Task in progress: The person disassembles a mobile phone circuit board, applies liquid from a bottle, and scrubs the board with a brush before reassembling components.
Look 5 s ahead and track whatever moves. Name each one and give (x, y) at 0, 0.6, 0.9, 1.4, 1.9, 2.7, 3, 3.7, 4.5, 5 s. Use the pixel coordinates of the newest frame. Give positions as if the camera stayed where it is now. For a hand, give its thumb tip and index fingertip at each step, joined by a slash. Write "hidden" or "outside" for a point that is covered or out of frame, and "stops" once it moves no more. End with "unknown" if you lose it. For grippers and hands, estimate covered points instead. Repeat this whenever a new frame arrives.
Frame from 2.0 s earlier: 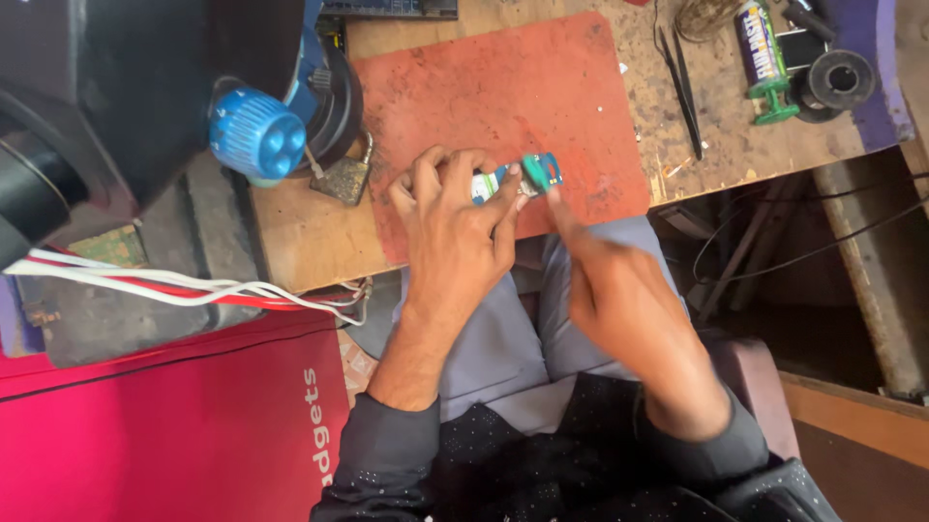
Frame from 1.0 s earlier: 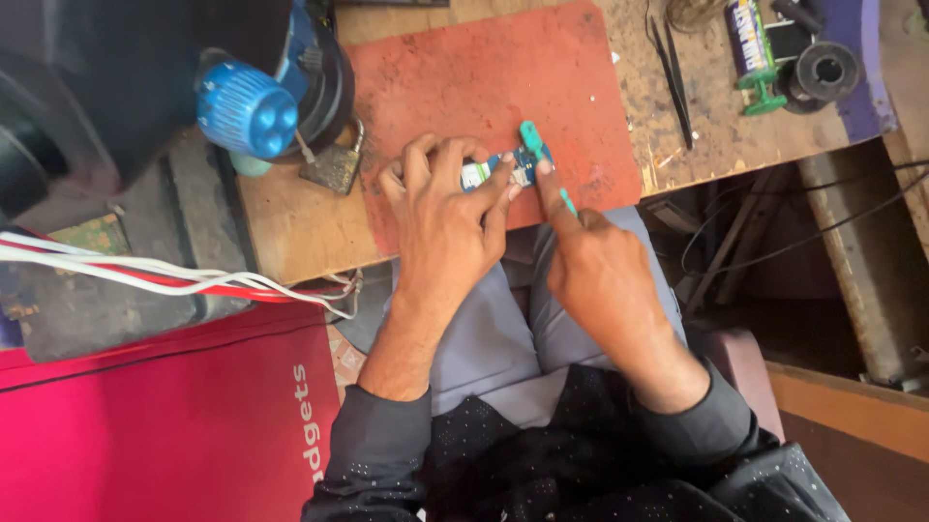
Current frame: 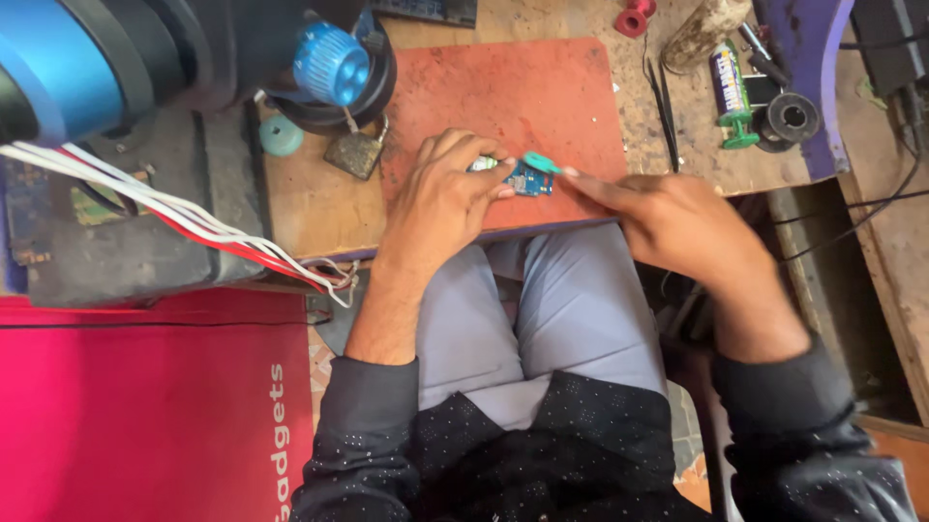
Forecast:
green toothbrush: (557, 170) (569, 172) (569, 173) (540, 174) (547, 183) (553, 209) (541, 189) (543, 200) (539, 178) (540, 188)
left hand: (512, 195)/(510, 169) (512, 194)/(510, 167) (511, 192)/(511, 166) (511, 191)/(511, 165) (512, 192)/(511, 164) (495, 192)/(501, 125) (497, 191)/(502, 126) (496, 192)/(503, 129) (496, 192)/(502, 132) (484, 192)/(516, 167)
right hand: (631, 216)/(567, 171) (637, 215)/(571, 173) (626, 229)/(571, 180) (566, 254)/(549, 184) (562, 271)/(554, 199) (568, 291)/(557, 215) (556, 271)/(552, 195) (554, 274)/(555, 197) (563, 257)/(556, 181) (554, 257)/(545, 187)

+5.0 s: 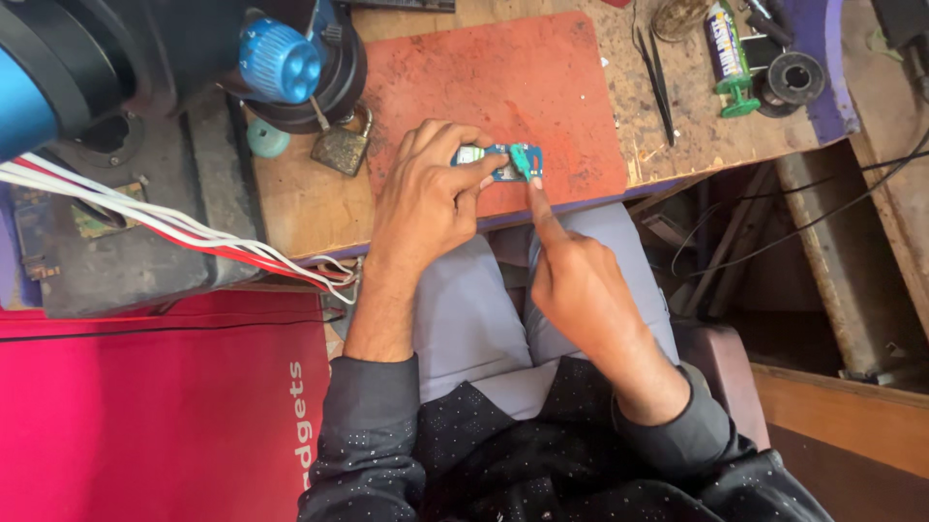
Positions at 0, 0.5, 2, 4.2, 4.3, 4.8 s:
green toothbrush: (530, 175) (527, 160) (554, 168) (500, 144) (508, 159) (538, 139)
right hand: (549, 244)/(535, 174) (547, 238)/(537, 169) (556, 241)/(556, 174) (511, 214)/(515, 211) (514, 209)/(515, 208) (529, 207)/(529, 158)

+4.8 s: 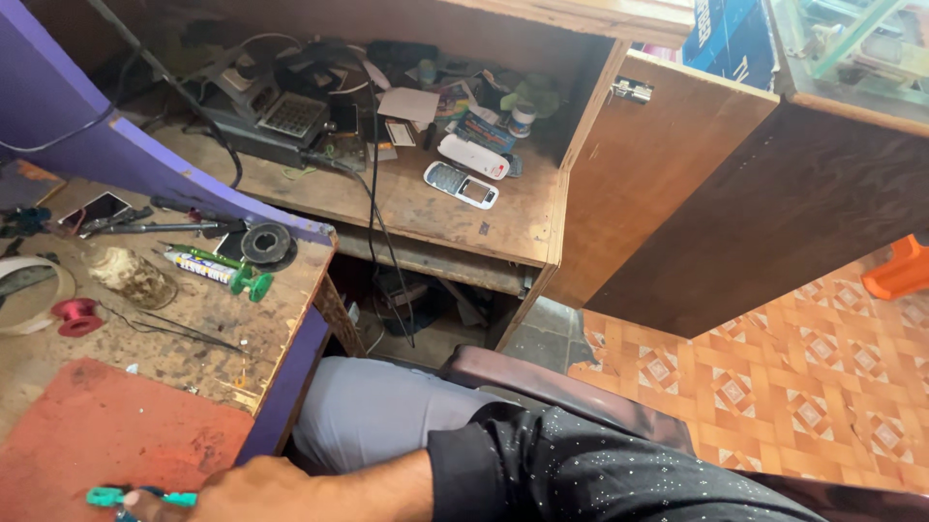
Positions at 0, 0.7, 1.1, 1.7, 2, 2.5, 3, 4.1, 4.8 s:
green toothbrush: (133, 497) (162, 496) outside outside outside outside outside outside outside
right hand: outside/(154, 507) outside/(193, 497) outside/(157, 515) outside/(171, 519) outside/(178, 514) outside outside outside outside/(165, 519)

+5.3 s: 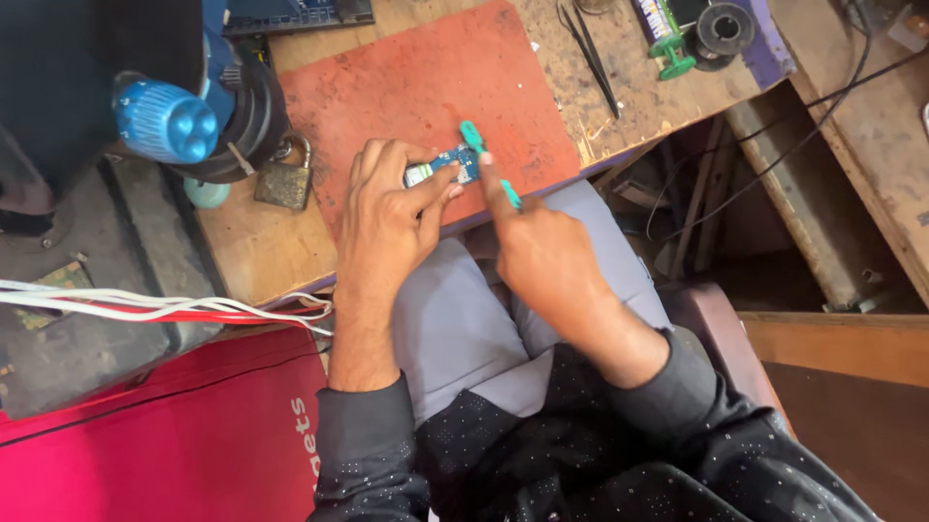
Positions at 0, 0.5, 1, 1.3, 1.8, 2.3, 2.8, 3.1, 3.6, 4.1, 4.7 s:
green toothbrush: (482, 152) (485, 157) (491, 179) (502, 169) (507, 159) (501, 157) (483, 185) (477, 166) (486, 160) (483, 190) (491, 153)
right hand: (515, 241)/(493, 163) (522, 241)/(495, 165) (530, 254)/(507, 178) (531, 256)/(510, 182) (534, 253)/(511, 178) (528, 250)/(509, 171) (524, 256)/(494, 181) (524, 248)/(494, 170) (527, 242)/(498, 167) (524, 259)/(494, 185) (527, 232)/(496, 161)

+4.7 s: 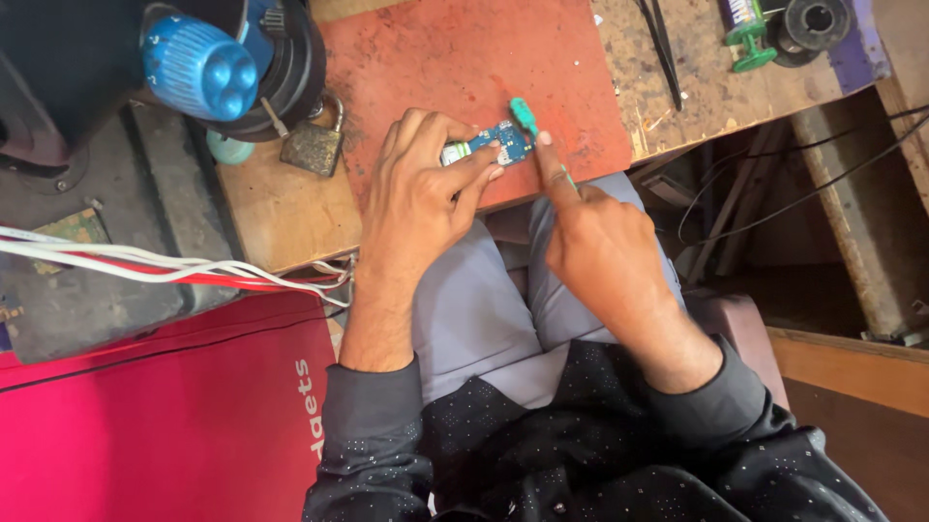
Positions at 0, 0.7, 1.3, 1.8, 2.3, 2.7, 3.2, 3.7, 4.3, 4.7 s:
blue phone circuit board: (478, 145) (476, 147) (480, 164) (478, 167) (481, 141) (501, 135) (492, 134) (487, 130) (494, 142) (494, 146)
green toothbrush: (536, 133) (535, 163) (515, 181) (499, 160) (578, 168) (551, 119) (545, 123) (533, 172) (522, 183) (522, 142)
left hand: (495, 174)/(496, 151) (499, 174)/(494, 151) (497, 183)/(476, 132) (502, 177)/(516, 155) (472, 161)/(477, 141) (500, 166)/(507, 142) (511, 160)/(506, 140) (507, 159)/(500, 129) (490, 168)/(483, 89) (494, 169)/(495, 108)
right hand: (561, 221)/(540, 142) (564, 252)/(550, 170) (554, 257)/(531, 177) (521, 255)/(510, 183) (577, 250)/(582, 164) (567, 219)/(561, 139) (575, 207)/(555, 130) (576, 244)/(556, 163) (562, 265)/(532, 187) (557, 229)/(532, 153)

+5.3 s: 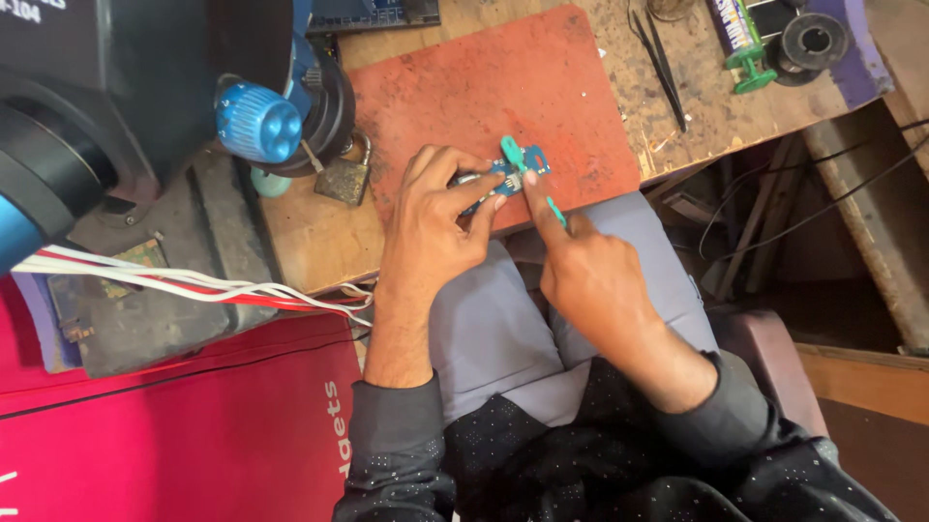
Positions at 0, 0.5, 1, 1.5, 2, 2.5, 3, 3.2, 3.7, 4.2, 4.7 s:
blue phone circuit board: (493, 174) (494, 172) (489, 169) (491, 172) (492, 174) (492, 172) (511, 175) (546, 202) (587, 262) (596, 277) (554, 257)
green toothbrush: (524, 170) (517, 178) (533, 177) (542, 169) (564, 178) (595, 191) (651, 159) stops
left hand: (498, 201)/(501, 178) (495, 198)/(498, 176) (492, 199)/(507, 172) (495, 201)/(509, 175) (494, 201)/(505, 170) (491, 189)/(484, 150) (461, 180)/(506, 142) (487, 204)/(552, 172) (516, 271)/(596, 236) (520, 279)/(609, 245) (545, 290)/(580, 215)
right hand: (561, 250)/(535, 179) (557, 261)/(526, 192) (562, 246)/(543, 173) (570, 245)/(552, 171) (586, 260)/(569, 191) (633, 250)/(604, 186) (668, 225)/(660, 161) (665, 228)/(658, 162) (664, 229)/(662, 161) (663, 226)/(649, 169) (663, 230)/(661, 161)

